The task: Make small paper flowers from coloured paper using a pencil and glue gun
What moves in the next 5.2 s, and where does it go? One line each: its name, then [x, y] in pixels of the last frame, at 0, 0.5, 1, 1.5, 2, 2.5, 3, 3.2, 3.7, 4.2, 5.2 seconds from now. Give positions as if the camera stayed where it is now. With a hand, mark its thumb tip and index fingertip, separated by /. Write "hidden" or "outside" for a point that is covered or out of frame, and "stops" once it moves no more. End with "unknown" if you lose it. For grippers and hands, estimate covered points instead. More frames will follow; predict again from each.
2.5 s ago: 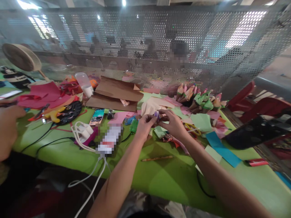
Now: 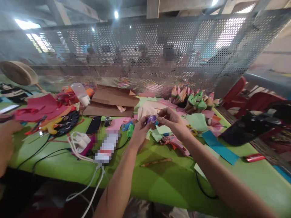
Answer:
left hand: [156, 121]/[154, 116] [153, 121]/[151, 119] [156, 124]/[152, 115] [155, 122]/[154, 113] [153, 120]/[153, 116] [153, 121]/[154, 120] [152, 121]/[152, 118] [153, 121]/[150, 121] [153, 120]/[148, 122] [153, 120]/[149, 122] [154, 121]/[152, 120]
right hand: [156, 117]/[159, 117] [154, 121]/[154, 121] [156, 120]/[155, 120] [156, 121]/[156, 119] [155, 123]/[148, 123] [153, 121]/[152, 118] [153, 121]/[151, 119] [152, 121]/[150, 120] [153, 122]/[152, 122] [153, 121]/[154, 124] [156, 121]/[154, 120]

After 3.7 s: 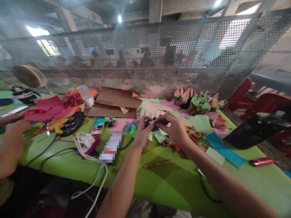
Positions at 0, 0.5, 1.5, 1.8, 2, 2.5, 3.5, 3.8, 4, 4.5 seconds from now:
small purple ribbon bundle: [153, 123] [155, 125] [154, 122] [154, 122] [155, 123] [151, 125] [153, 130] stops

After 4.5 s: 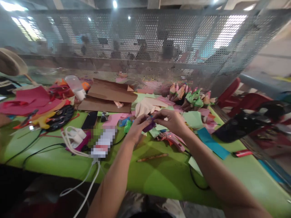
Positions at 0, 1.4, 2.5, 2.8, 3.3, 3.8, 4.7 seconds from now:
small purple ribbon bundle: [149, 126] [149, 120] [148, 122] [148, 121] stops
left hand: [155, 120]/[151, 121] [152, 119]/[148, 119] [152, 119]/[148, 120] [153, 119]/[148, 119] [150, 121]/[149, 121] [151, 119]/[148, 119] [149, 119]/[147, 119]
right hand: [153, 120]/[152, 120] [152, 116]/[151, 118] [151, 119]/[150, 118] [152, 118]/[151, 120] [152, 118]/[152, 119] [150, 118]/[152, 118] [156, 114]/[157, 115]

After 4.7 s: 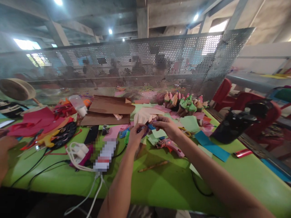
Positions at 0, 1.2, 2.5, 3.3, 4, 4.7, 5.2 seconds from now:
small purple ribbon bundle: [145, 128] [144, 128] [125, 132] stops
left hand: [147, 128]/[146, 128] [146, 127]/[144, 127] [149, 126]/[150, 129] [149, 127]/[148, 129] [147, 126]/[148, 128] [148, 127]/[149, 126] [143, 123]/[144, 127]
right hand: [152, 123]/[154, 124] [149, 126]/[151, 126] [149, 127]/[150, 126] [148, 129]/[149, 128] [149, 123]/[151, 126] [147, 124]/[151, 132] [148, 125]/[147, 129]

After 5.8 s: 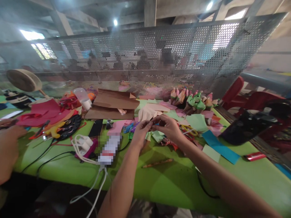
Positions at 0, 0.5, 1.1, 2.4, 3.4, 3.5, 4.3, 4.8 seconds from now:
green paper flower in brown cone: [147, 139] [147, 139] [147, 139] [147, 139] [150, 126] [150, 125] [152, 123] [150, 122]
left hand: [154, 122]/[153, 125] [148, 119]/[152, 124] [144, 118]/[146, 121] [147, 121]/[147, 125] [155, 132]/[152, 129] [156, 131]/[152, 127] [160, 130]/[154, 122] [159, 129]/[156, 123]
right hand: [150, 124]/[151, 124] [153, 120]/[156, 123] [156, 119]/[156, 116] [160, 117]/[163, 118] [161, 117]/[164, 116] [162, 115]/[164, 115] [162, 115]/[162, 112] [164, 111]/[165, 116]

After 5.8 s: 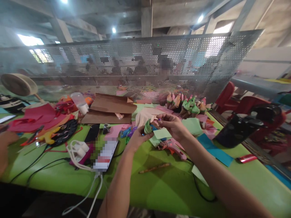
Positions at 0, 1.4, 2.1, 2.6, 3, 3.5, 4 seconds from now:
right hand: [158, 122]/[158, 118] [161, 116]/[158, 120] [158, 122]/[159, 118] [159, 118]/[159, 119] stops

